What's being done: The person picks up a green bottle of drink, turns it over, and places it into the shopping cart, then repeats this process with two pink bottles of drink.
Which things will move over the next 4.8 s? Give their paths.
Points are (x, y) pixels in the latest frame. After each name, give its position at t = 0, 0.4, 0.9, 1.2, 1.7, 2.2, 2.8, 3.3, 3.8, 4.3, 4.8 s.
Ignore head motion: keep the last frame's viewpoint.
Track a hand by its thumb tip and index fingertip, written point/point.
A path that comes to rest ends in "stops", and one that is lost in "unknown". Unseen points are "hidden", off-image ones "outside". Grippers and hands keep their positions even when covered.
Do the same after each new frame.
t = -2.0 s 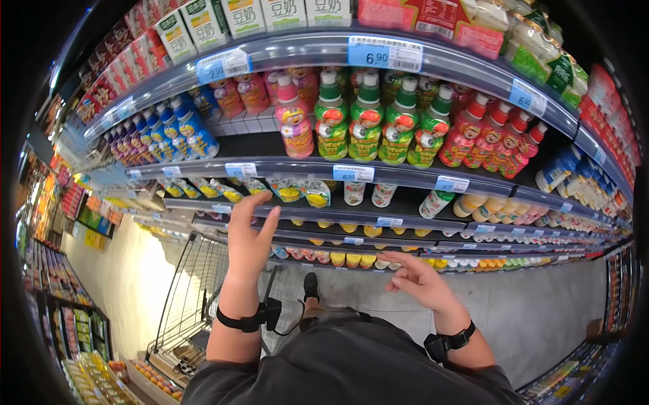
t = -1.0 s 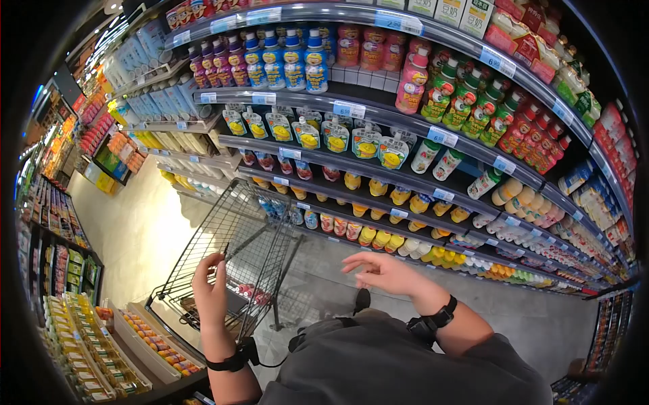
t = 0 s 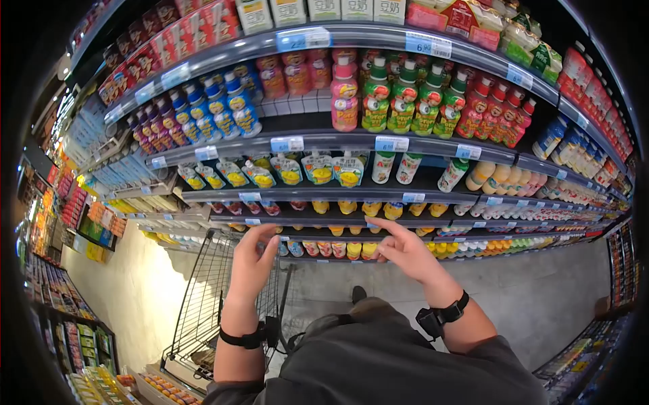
left hand: (277, 240)/(273, 227) (327, 151)/(320, 133) (344, 121)/(331, 97) (343, 119)/(336, 99) (342, 120)/(338, 100) (305, 134)/(295, 116) (240, 220)/(235, 214) (201, 341)/(197, 334) outside outside (211, 363)/(209, 360)
right hand: (380, 251)/(371, 219) (379, 186)/(372, 144) (359, 156)/(351, 119) (360, 157)/(348, 121) (367, 161)/(354, 129) (392, 185)/(377, 170) (359, 230)/(357, 231) (331, 315)/(330, 314) (290, 386)/(289, 384) (252, 387)/(252, 386) (216, 335)/(219, 335)

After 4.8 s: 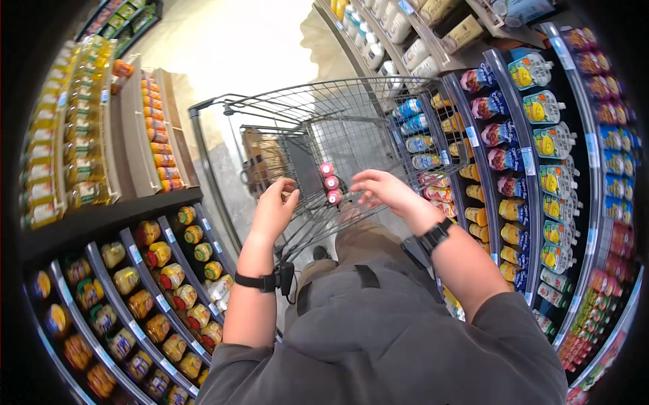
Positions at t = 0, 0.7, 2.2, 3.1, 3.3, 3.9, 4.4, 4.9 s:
pink Pororo drink bottle: (327, 169) (329, 165) (294, 203) (427, 314) (485, 323) (552, 331) (577, 323) (611, 282)
left hand: (298, 195)/(294, 184) (333, 168)/(323, 165) (275, 207)/(283, 184) (413, 352)/(439, 286) (468, 362)/(501, 305) (535, 352)/(552, 336) (563, 336)/(579, 321) (600, 294)/(613, 280)
right hand: (359, 185)/(352, 181) (336, 169)/(330, 166) (327, 187)/(315, 193) (415, 355)/(413, 322) (458, 356)/(464, 327) (529, 351)/(538, 331) (544, 351)/(567, 331) (581, 315)/(601, 298)

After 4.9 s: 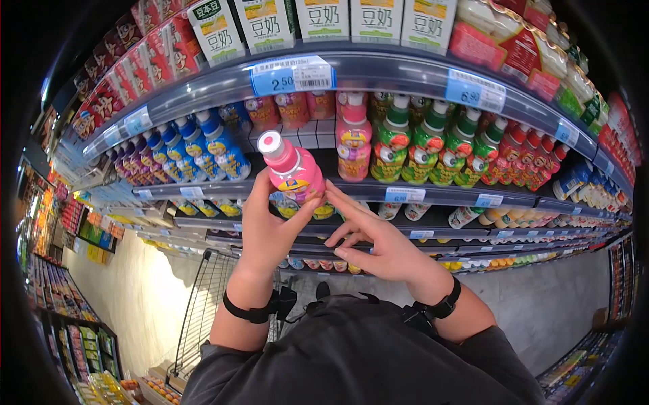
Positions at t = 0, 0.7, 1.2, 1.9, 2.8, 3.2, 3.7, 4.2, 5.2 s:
pink Pororo drink bottle: (294, 172) (309, 138) (316, 138) stops
left hand: (317, 200)/(291, 166) (321, 166)/(304, 136) (329, 169)/(310, 137) (313, 176)/(289, 143) (229, 335)/(210, 323) (184, 396)/(180, 394) outside outside (227, 362)/(227, 360)
right hand: (343, 253)/(327, 192) (331, 219)/(323, 166) (344, 231)/(331, 182) (425, 268)/(421, 230) (393, 327)/(389, 326) (310, 368)/(308, 364) outside outside (228, 342)/(230, 346)

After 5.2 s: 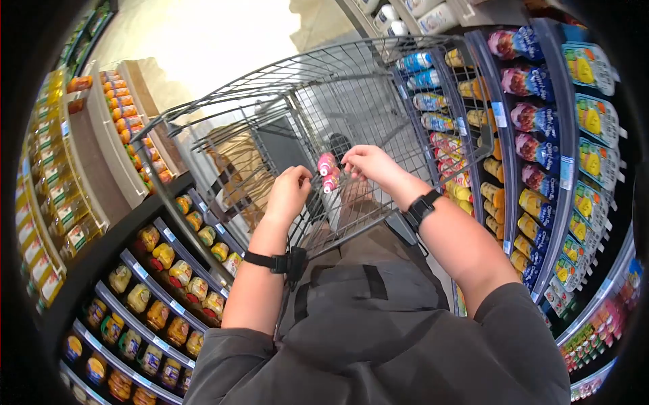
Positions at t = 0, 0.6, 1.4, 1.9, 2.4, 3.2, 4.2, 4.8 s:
pink Pororo drink bottle: (326, 164) (328, 163) (328, 155) (270, 271) (259, 376) (478, 381) (563, 358) hidden
left hand: (307, 179)/(307, 176) (333, 168)/(321, 160) (326, 160)/(322, 145) (241, 289)/(234, 257) (239, 393)/(223, 360) (452, 402)/(477, 376) (546, 370)/(562, 357) unknown
right hand: (348, 159)/(342, 164) (335, 157)/(329, 154) (338, 141)/(339, 138) (303, 288)/(289, 268) (282, 403)/(263, 372) (456, 400)/(460, 379) (543, 371)/(560, 352) (579, 351)/(598, 339)

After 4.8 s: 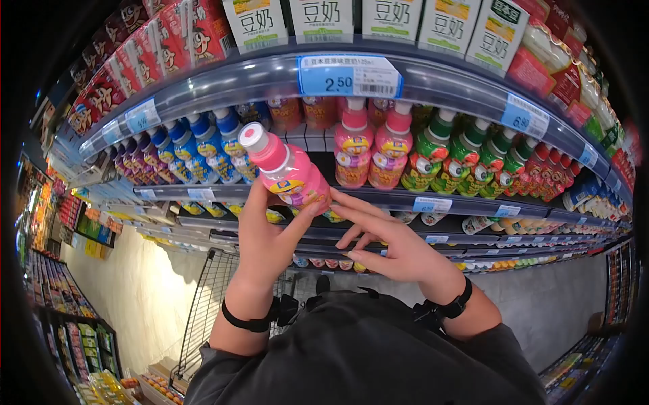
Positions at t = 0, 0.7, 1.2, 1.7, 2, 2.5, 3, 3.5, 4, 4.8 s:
pink Pororo drink bottle: (290, 174) (307, 145) (313, 146) stops
left hand: (316, 206)/(289, 171) (318, 171)/(301, 140) (327, 172)/(304, 145) (329, 176)/(308, 146) (311, 209)/(288, 176) (301, 294)/(290, 276) (229, 356)/(214, 343) outside outside outside
right hand: (355, 254)/(333, 207) (345, 235)/(320, 193) (367, 248)/(341, 210) (423, 266)/(411, 231) (451, 293)/(441, 265) (446, 313)/(436, 298) (397, 333)/(381, 321) (277, 401)/(260, 391) outside outside

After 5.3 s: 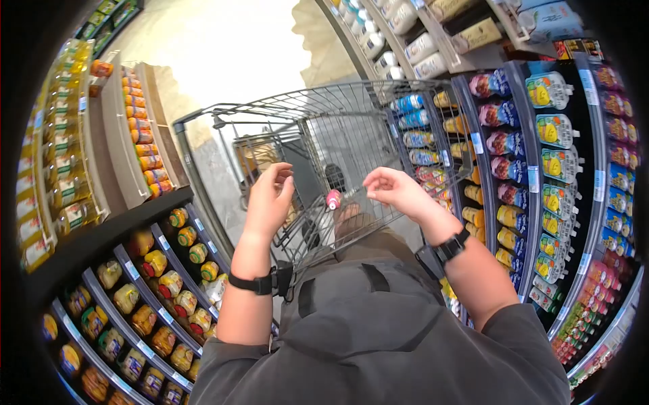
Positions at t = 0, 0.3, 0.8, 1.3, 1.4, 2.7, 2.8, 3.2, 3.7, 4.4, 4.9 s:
pink Pororo drink bottle: (333, 199) (333, 199) (333, 196) (339, 190) (341, 187) (376, 345) (401, 352) (474, 352) (544, 326) (565, 324) (601, 298)
left hand: (290, 180)/(289, 168) (335, 197)/(327, 194) (340, 200)/(327, 200) (342, 194)/(334, 191) (347, 187)/(339, 187) (367, 373)/(366, 329) (378, 377)/(384, 343) (444, 380)/(467, 351) (526, 350)/(546, 328) (580, 327)/(585, 314) (610, 310)/(618, 297)
right hand: (368, 195)/(364, 187) (353, 191)/(349, 189) (340, 199)/(337, 198) (345, 193)/(339, 183) (345, 191)/(338, 181) (376, 376)/(368, 342) (393, 386)/(387, 352) (457, 384)/(460, 350) (523, 348)/(535, 325) (548, 337)/(558, 317) (578, 309)/(590, 291)

